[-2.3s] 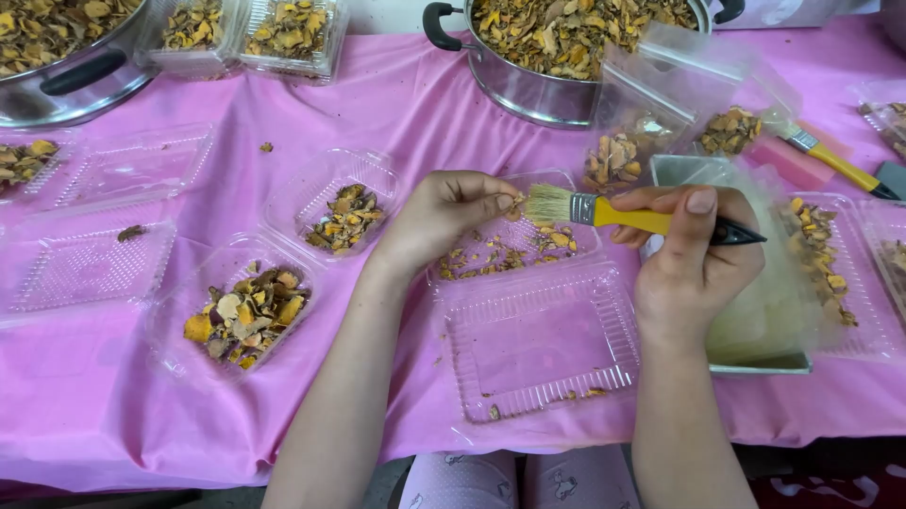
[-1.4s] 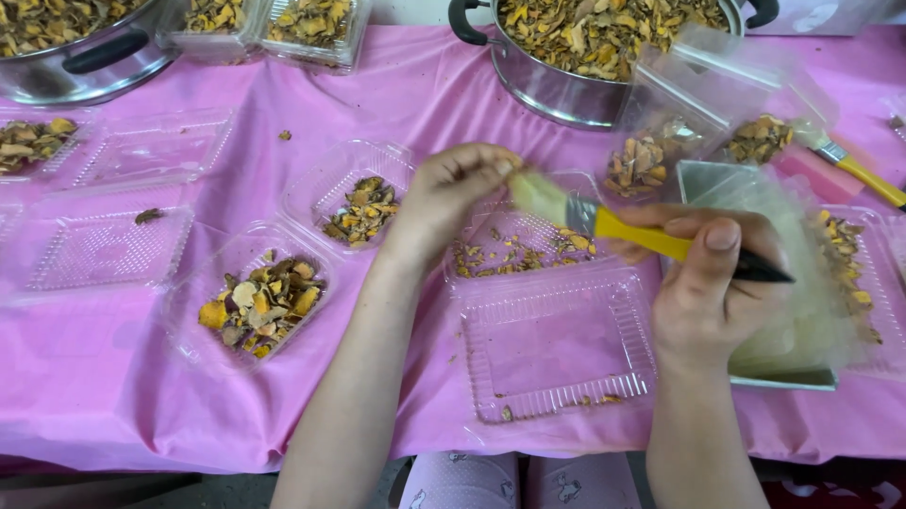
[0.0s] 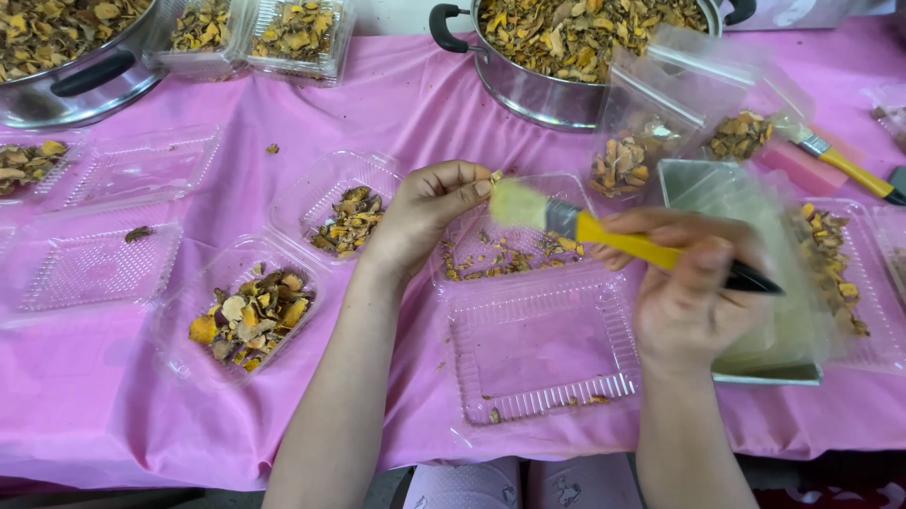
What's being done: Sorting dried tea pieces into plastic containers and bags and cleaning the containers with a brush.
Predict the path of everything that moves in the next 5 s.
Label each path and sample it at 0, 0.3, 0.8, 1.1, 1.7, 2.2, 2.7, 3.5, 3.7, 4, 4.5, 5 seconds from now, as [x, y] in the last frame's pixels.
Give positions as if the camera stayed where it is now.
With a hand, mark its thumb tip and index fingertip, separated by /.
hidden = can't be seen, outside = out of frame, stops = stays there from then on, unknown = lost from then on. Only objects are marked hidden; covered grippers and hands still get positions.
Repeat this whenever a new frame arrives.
yellow-handled brush with black tip: [634, 245] [633, 242] [657, 234] [602, 242] [609, 229] [625, 225] [615, 235] [687, 217] [694, 223] [693, 224] [681, 223] [677, 220]
small brownish dried tea piece: hidden hidden hidden hidden hidden hidden [498, 199] [603, 354] hidden hidden hidden hidden
left hand: [490, 189]/[499, 181] [493, 193]/[490, 179] [490, 195]/[498, 170] [486, 185]/[489, 154] [336, 178]/[358, 168] [515, 273]/[511, 259] [501, 195]/[507, 190] [483, 215]/[493, 243] [600, 361]/[592, 351] [590, 325]/[588, 333] [559, 241]/[559, 237] [560, 236]/[535, 233]
right hand: [708, 241]/[661, 237] [683, 226]/[648, 231] [725, 219]/[681, 224] [630, 234]/[613, 235] [646, 215]/[628, 218] [669, 208]/[639, 216] [656, 225]/[633, 228] [768, 236]/[733, 220] [774, 237]/[744, 224] [771, 232]/[737, 223] [753, 233]/[722, 227] [743, 220]/[711, 218]

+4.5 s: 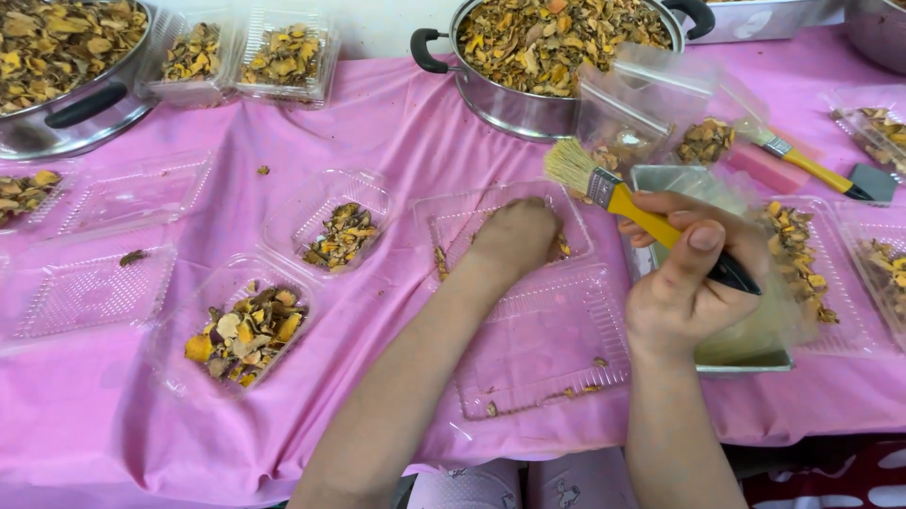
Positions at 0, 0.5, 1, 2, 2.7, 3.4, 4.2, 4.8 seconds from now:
yellow-handled brush with black tip: [648, 221] [644, 218] [639, 217] [600, 228] [628, 228] [627, 224] [590, 235] [553, 241]
clear plastic clamshell container: [524, 290] [524, 290] [524, 290] [524, 290] [524, 290] [510, 303] [517, 289] [517, 289]
small orange dried tea piece: hidden hidden [556, 261] [556, 261] [556, 261] [556, 261] [511, 216] [471, 204]
left hand: [544, 246]/[544, 242] [544, 240]/[521, 239] [509, 214]/[524, 222] [345, 233]/[357, 221] [517, 276]/[579, 250] [523, 280]/[567, 265] [514, 223]/[521, 209] [482, 217]/[480, 194]
right hand: [711, 227]/[686, 223] [701, 215]/[676, 215] [694, 216]/[672, 214] [636, 200]/[596, 214] [673, 207]/[644, 220] [674, 200]/[644, 219] [609, 218]/[598, 232] [576, 223]/[556, 239]

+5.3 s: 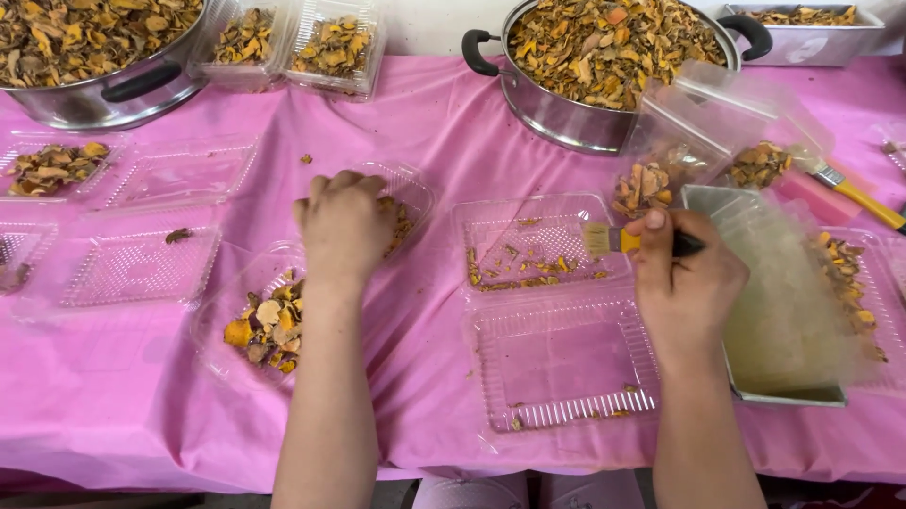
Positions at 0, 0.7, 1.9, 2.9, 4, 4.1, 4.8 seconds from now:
yellow-handled brush with black tip: [637, 242] [629, 248] [645, 240] [609, 215] [584, 212] [565, 212] [547, 195]
clear plastic clamshell container: [553, 298] [562, 296] [565, 296] [561, 290] stops
left hand: [375, 208]/[387, 195] [469, 260]/[475, 252] [474, 259]/[479, 252] [481, 245]/[476, 211] [488, 238]/[482, 212] stops
right hand: [655, 213]/[639, 224] [632, 218]/[630, 228] [657, 203]/[650, 218] [621, 204]/[600, 205] [551, 194]/[593, 210] [526, 198]/[568, 213] [538, 141]/[555, 170]

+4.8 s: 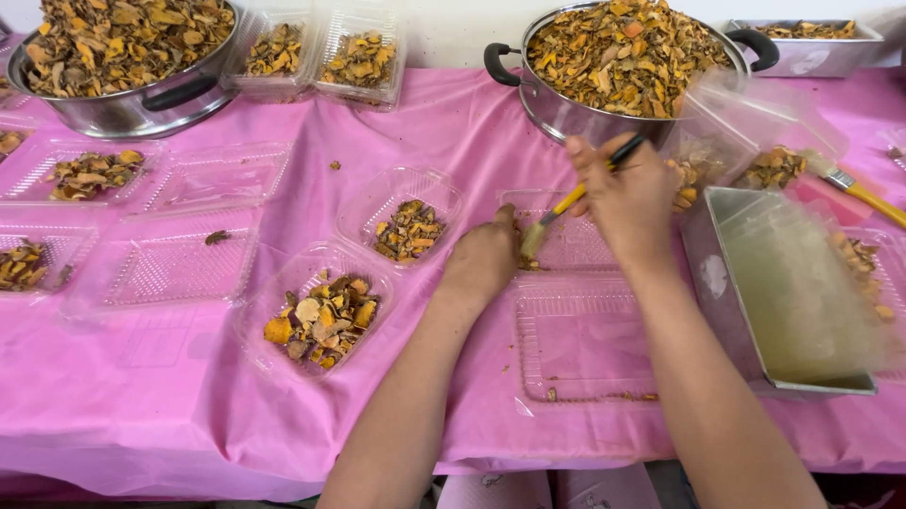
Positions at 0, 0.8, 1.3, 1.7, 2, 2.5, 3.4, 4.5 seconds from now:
yellow-handled brush with black tip: [578, 194] [565, 209] [565, 210] [559, 216] [550, 221] [575, 200] [657, 198] [604, 212]
left hand: [516, 239]/[507, 216] [515, 238]/[508, 214] [516, 237]/[507, 215] [516, 238]/[506, 214] [518, 237]/[507, 213] [513, 241]/[505, 215] [506, 225]/[501, 223] [534, 192]/[537, 185]
right hand: [570, 143]/[585, 170] [543, 166]/[562, 185] [545, 172]/[561, 188] [564, 169]/[564, 183] [544, 188]/[542, 203] [566, 163]/[570, 171] [666, 140]/[651, 182] [604, 184]/[600, 209]

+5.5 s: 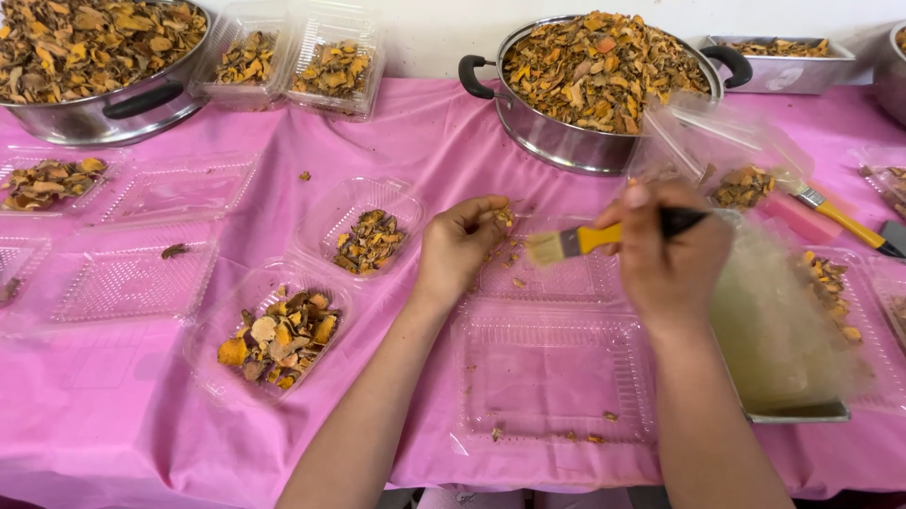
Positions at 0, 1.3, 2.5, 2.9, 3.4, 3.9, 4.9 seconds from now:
yellow-handled brush with black tip: [612, 235] [588, 220] [622, 213] [615, 219] [616, 218] [612, 221] [588, 237]
left hand: [502, 227]/[506, 205] [493, 228]/[502, 203] [485, 256]/[498, 251] [491, 252]/[497, 256] [485, 252]/[489, 232] [474, 257]/[468, 258] [490, 219]/[492, 212]
right hand: [644, 184]/[612, 220] [595, 209]/[584, 205] [633, 177]/[623, 201] [618, 172]/[612, 210] [624, 172]/[615, 207] [609, 177]/[607, 210] [593, 200]/[585, 231]

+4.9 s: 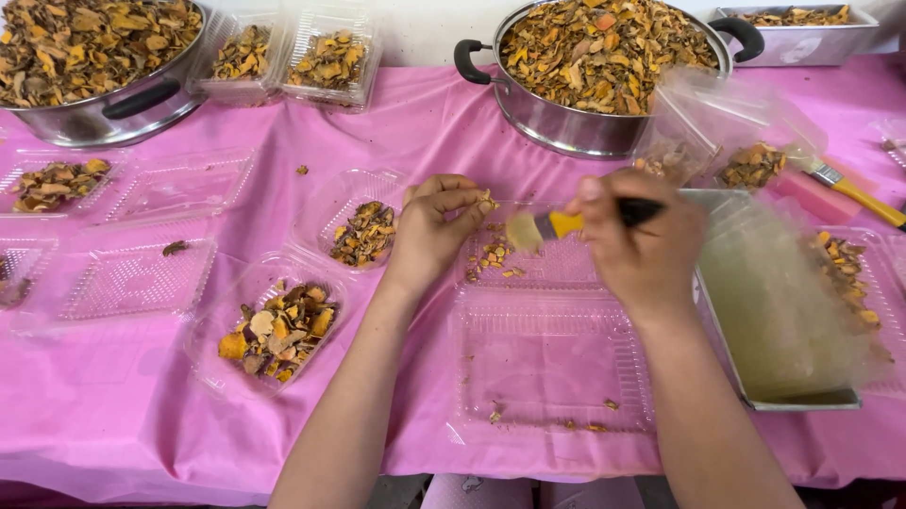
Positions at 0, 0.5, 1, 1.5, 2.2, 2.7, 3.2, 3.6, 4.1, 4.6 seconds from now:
yellow-handled brush with black tip: [580, 221] [591, 206] [603, 206] [602, 208] [560, 227] [591, 207] [605, 207] [572, 204] [593, 203] [602, 202]
small yellow dried tea piece: hidden hidden hidden [501, 236] [478, 198] hidden hidden hidden hidden hidden
left hand: [486, 206]/[488, 200] [378, 223]/[369, 227] [485, 261]/[483, 263] [492, 238]/[492, 228] [472, 201]/[466, 165] [480, 238]/[469, 218] [496, 239]/[491, 242] [489, 195]/[494, 188] [471, 252]/[470, 242] [500, 250]/[492, 249]
right hand: [584, 182]/[577, 214] [588, 165]/[587, 203] [602, 161]/[598, 200] [603, 160]/[597, 198] [553, 188]/[555, 221] [593, 164]/[581, 199] [608, 161]/[597, 191] [579, 186]/[565, 200] [603, 165]/[584, 192] [607, 166]/[594, 196]

